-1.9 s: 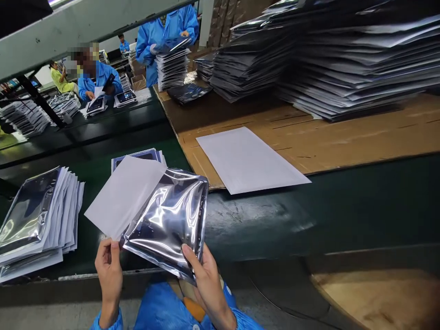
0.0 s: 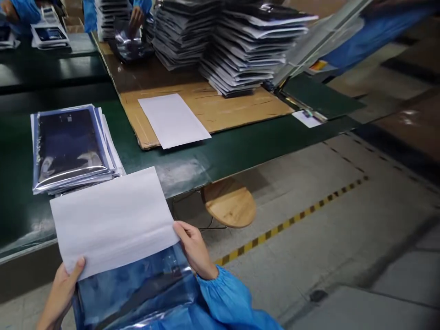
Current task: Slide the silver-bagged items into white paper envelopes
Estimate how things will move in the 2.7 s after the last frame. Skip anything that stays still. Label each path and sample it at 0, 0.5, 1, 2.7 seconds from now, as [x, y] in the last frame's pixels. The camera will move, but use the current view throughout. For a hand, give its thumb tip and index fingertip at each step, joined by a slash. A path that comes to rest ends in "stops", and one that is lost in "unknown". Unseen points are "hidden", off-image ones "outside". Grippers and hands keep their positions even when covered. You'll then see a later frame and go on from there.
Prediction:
silver-bagged item: [134, 291] [143, 299] [143, 304] hidden
white paper envelope: [113, 223] [132, 241] [137, 255] [145, 256]
left hand: [84, 255]/[88, 248] [98, 272]/[101, 270] [103, 275]/[105, 276] [117, 288]/[112, 281]
right hand: [177, 221]/[166, 223] [189, 245]/[184, 247] [190, 262]/[186, 267] [178, 259]/[181, 265]

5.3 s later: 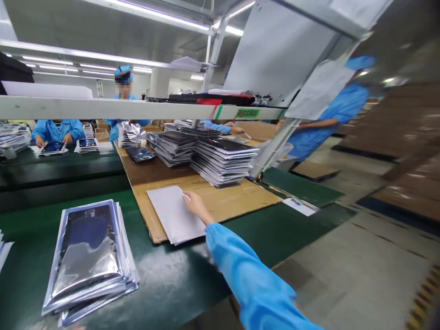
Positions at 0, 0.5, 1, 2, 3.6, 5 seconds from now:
white paper envelope: [175, 214] [177, 216] [185, 218] stops
silver-bagged item: [87, 249] [87, 249] [87, 249] [114, 238] hidden [141, 281]
white paper envelope: hidden hidden hidden [71, 237] [102, 234] [97, 257]
right hand: [184, 197]/[184, 194] [178, 181]/[178, 183] [174, 186]/[174, 185] [132, 250]/[131, 249] unknown

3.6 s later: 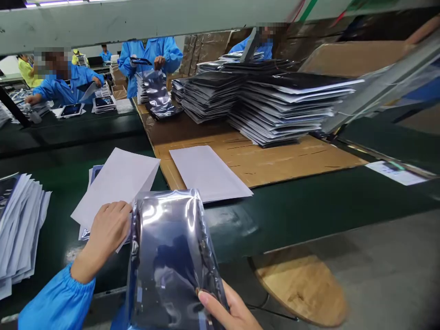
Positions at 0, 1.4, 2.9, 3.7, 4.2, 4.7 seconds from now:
silver-bagged item: hidden [157, 229] outside outside outside outside
white paper envelope: [117, 188] [113, 209] [176, 302] [179, 312] [178, 319] outside
left hand: [124, 217]/[131, 213] [108, 261]/[111, 264] [112, 296]/[124, 291] outside/[126, 326] outside outside

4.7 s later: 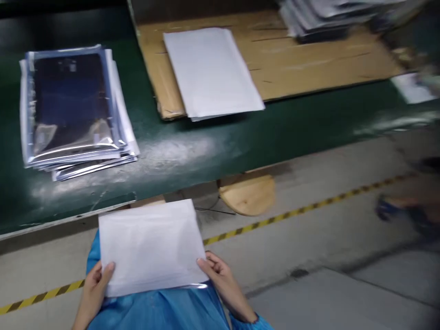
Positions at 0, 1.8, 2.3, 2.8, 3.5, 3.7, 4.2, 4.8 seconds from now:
white paper envelope: [151, 247] [210, 39] [191, 77] [207, 67] stops
silver-bagged item: [71, 104] [71, 104] [71, 104] [49, 116] [171, 124] [170, 149] [147, 188] [136, 155]
white paper envelope: hidden hidden hidden hidden [32, 123] [31, 121] [31, 89] [51, 122]
left hand: [116, 263]/[118, 258] [106, 173]/[114, 157] [0, 145]/[7, 145] outside [78, 122]/[78, 126] [74, 118]/[82, 122] [43, 134]/[64, 123] [60, 199]/[65, 206]
right hand: [199, 261]/[197, 263] [240, 70]/[231, 69] [222, 80]/[231, 67] [85, 129]/[90, 121] [198, 137]/[193, 127] [211, 165]/[196, 151] [195, 209]/[177, 186] [169, 173]/[162, 168]

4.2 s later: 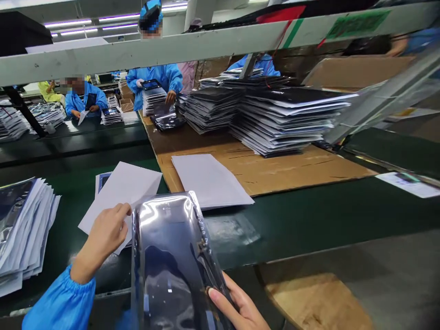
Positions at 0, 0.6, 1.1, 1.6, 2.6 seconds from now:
silver-bagged item: [175, 266] [167, 236] [167, 238] [152, 285] outside
white paper envelope: [122, 200] [122, 211] [125, 214] [111, 226] outside
left hand: [123, 221]/[131, 215] [119, 263]/[118, 270] [120, 277]/[123, 276] [86, 276]/[87, 266] outside
right hand: [210, 288]/[198, 267] [190, 255]/[186, 250] [183, 258]/[181, 255] outside outside

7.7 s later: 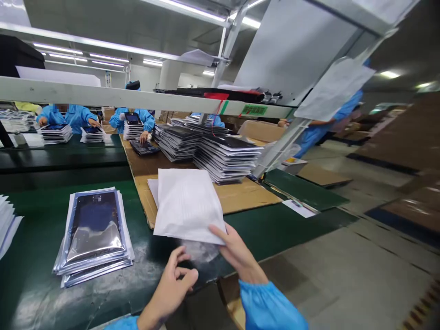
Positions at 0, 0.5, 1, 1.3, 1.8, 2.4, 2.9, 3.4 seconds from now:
white paper envelope: [189, 204] [174, 204] [175, 201] [175, 201] [175, 197] [178, 197] [179, 198] [178, 202]
left hand: [198, 271]/[188, 251] [85, 241]/[82, 237] [75, 230]/[68, 240] [71, 229]/[64, 228] [186, 224]/[188, 218] [191, 223]/[191, 217] [189, 225]/[191, 221] [112, 252]/[113, 240]
right hand: [207, 224]/[203, 219] [190, 212]/[192, 206] [159, 222]/[157, 212] [166, 226]/[162, 219] [205, 216]/[207, 216] [210, 208]/[208, 208] [213, 212]/[218, 209] [149, 244]/[147, 240]

